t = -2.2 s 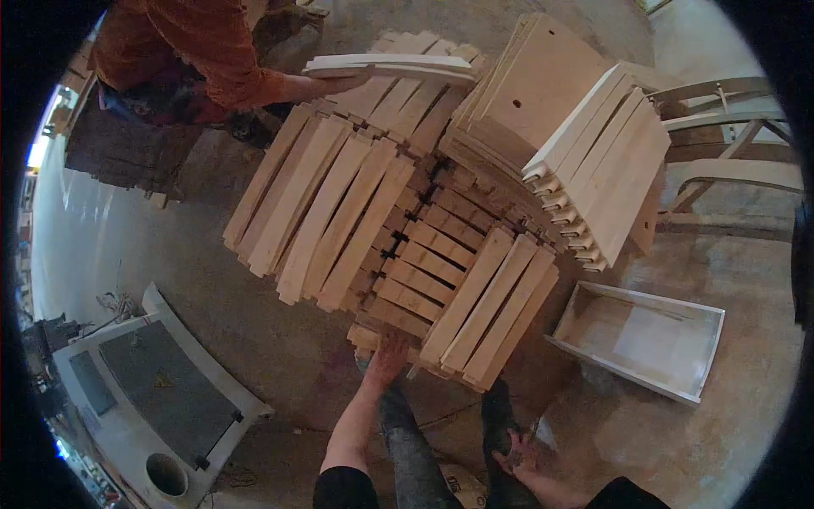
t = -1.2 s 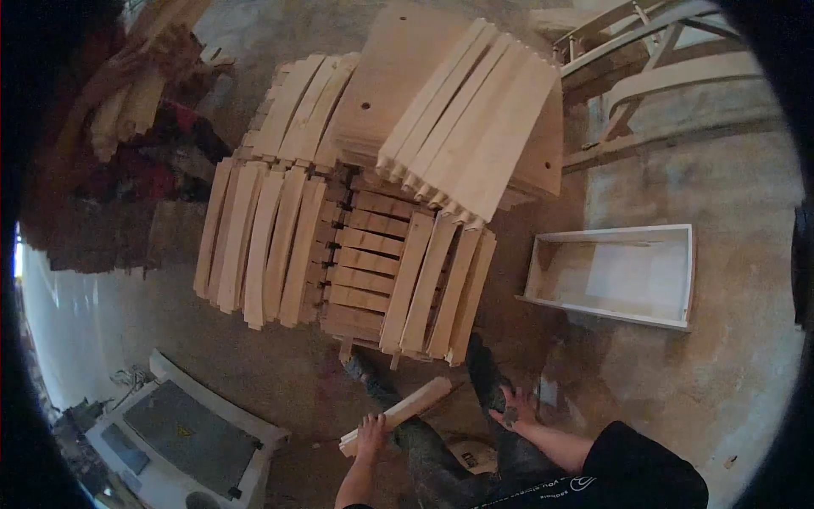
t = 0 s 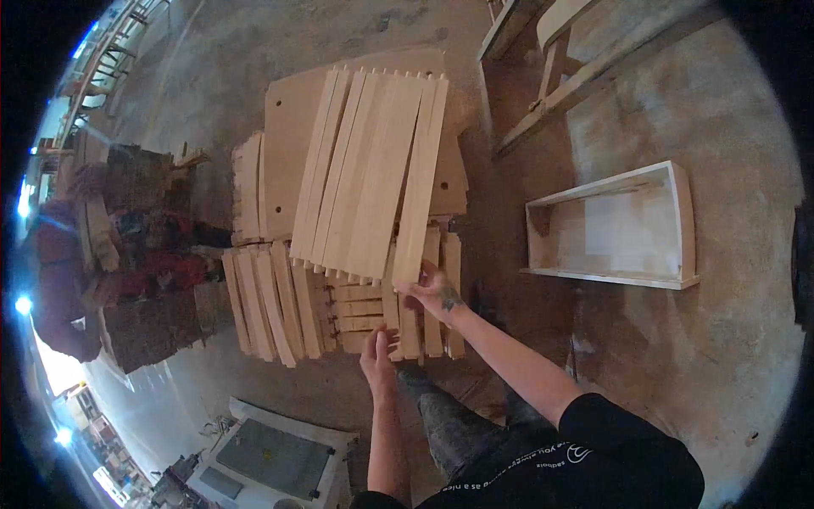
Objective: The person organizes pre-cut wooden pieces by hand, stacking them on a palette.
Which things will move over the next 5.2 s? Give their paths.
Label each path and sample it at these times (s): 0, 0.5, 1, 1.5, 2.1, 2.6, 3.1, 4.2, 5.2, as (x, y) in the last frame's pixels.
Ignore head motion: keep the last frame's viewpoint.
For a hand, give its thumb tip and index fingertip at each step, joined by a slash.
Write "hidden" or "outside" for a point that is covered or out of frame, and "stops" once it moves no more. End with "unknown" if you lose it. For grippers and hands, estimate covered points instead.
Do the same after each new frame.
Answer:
bundle of pale wooden slats with tenons: (360, 172) (360, 172) (360, 172) (360, 172) (360, 172) (360, 172) (371, 173) (421, 263) outside
left hand: (379, 331)/(387, 323) (389, 303)/(389, 284) (400, 310)/(397, 284) (376, 298)/(368, 273) (353, 290)/(342, 265) (337, 284)/(322, 261) (278, 222)/(268, 219) (346, 281)/(375, 272) unknown
right hand: (397, 285)/(406, 268) (411, 264)/(397, 267) (410, 264)/(398, 263) (415, 260)/(392, 265) (415, 266)/(395, 273) (416, 269)/(402, 275) (426, 225)/(405, 229) (462, 236)/(439, 243) outside

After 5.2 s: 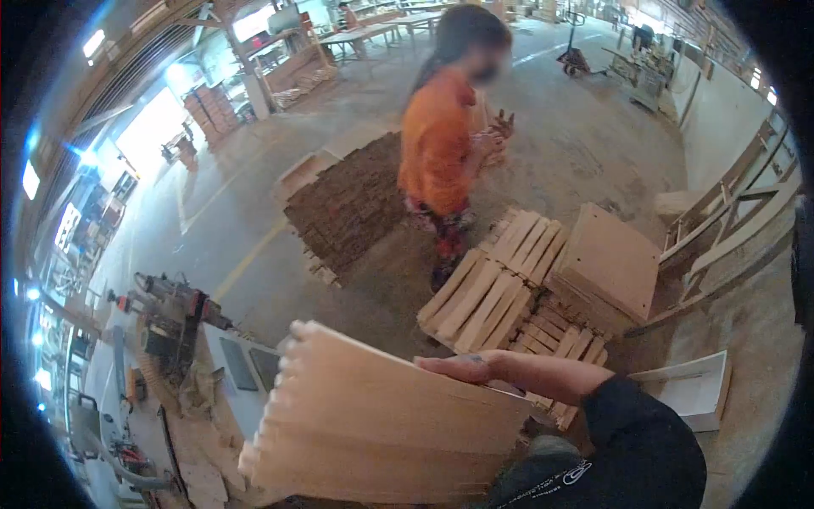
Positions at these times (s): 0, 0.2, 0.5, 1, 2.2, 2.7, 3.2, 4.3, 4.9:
bundle of pale wooden slats with tenons: (382, 426) (309, 438) (247, 343) (255, 147) (478, 63) (503, 48) (496, 29) (507, 14) (520, 9)
right hand: (413, 360)/(404, 382) (328, 366)/(323, 392) (281, 280)/(277, 312) (287, 125)/(270, 149) (502, 50)/(494, 56) unknown

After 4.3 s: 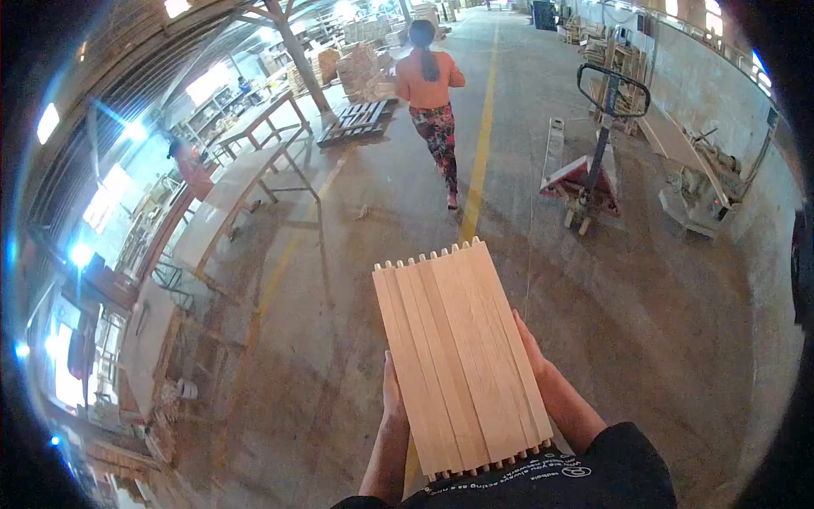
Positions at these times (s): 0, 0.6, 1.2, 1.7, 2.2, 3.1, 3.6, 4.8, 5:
bundle of pale wooden slats with tenons: (460, 359) (454, 120) (459, 67) (457, 48) (451, 39) (414, 32) (391, 35) (321, 56) (305, 65)
left hand: (389, 355)/(416, 345) (418, 115)/(431, 118) (437, 63)/(445, 65) (441, 47)/(447, 49) (438, 36)/(443, 38) (404, 30)/(407, 31) (384, 36)/(385, 37) (316, 57)/(316, 58) (300, 68)/(300, 69)
right hand: (516, 314)/(483, 318) (481, 105)/(466, 111) (477, 60)/(468, 63) (469, 43)/(463, 46) (463, 37)/(460, 39) (418, 29)/(416, 32) (392, 32)/(390, 35) (319, 56)/(318, 58) (305, 62)/(304, 64)

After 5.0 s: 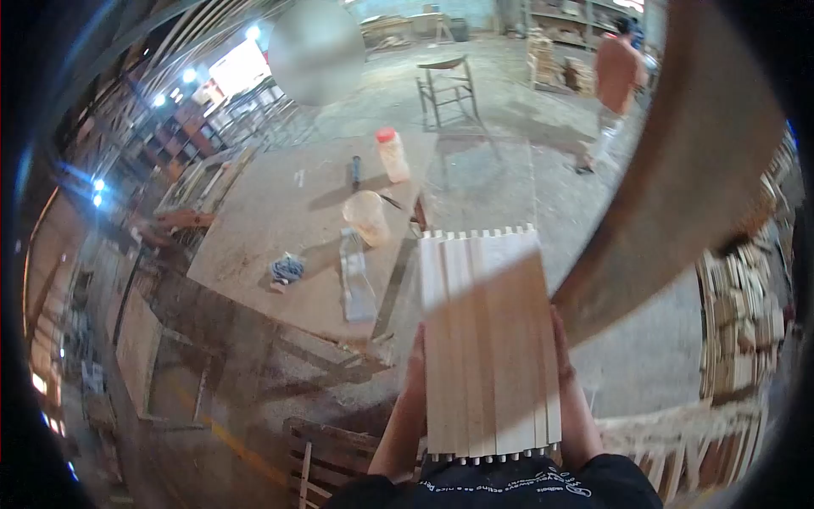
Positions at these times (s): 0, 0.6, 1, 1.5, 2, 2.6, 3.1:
bundle of pale wooden slats with tenons: (488, 341) (509, 126) (526, 92) (571, 70) (593, 54) (629, 56) (651, 57)
left hand: (420, 326)/(440, 317) (473, 108)/(489, 112) (499, 81)/(511, 84) (556, 57)/(565, 61) (581, 44)/(587, 48) (619, 48)/(624, 53) (643, 50)/(647, 54)
right hand: (554, 310)/(524, 307) (548, 119)/(535, 128) (553, 82)/(544, 86) (592, 72)/(585, 73) (608, 54)/(602, 56) (640, 58)/(635, 58) (660, 59)/(656, 60)

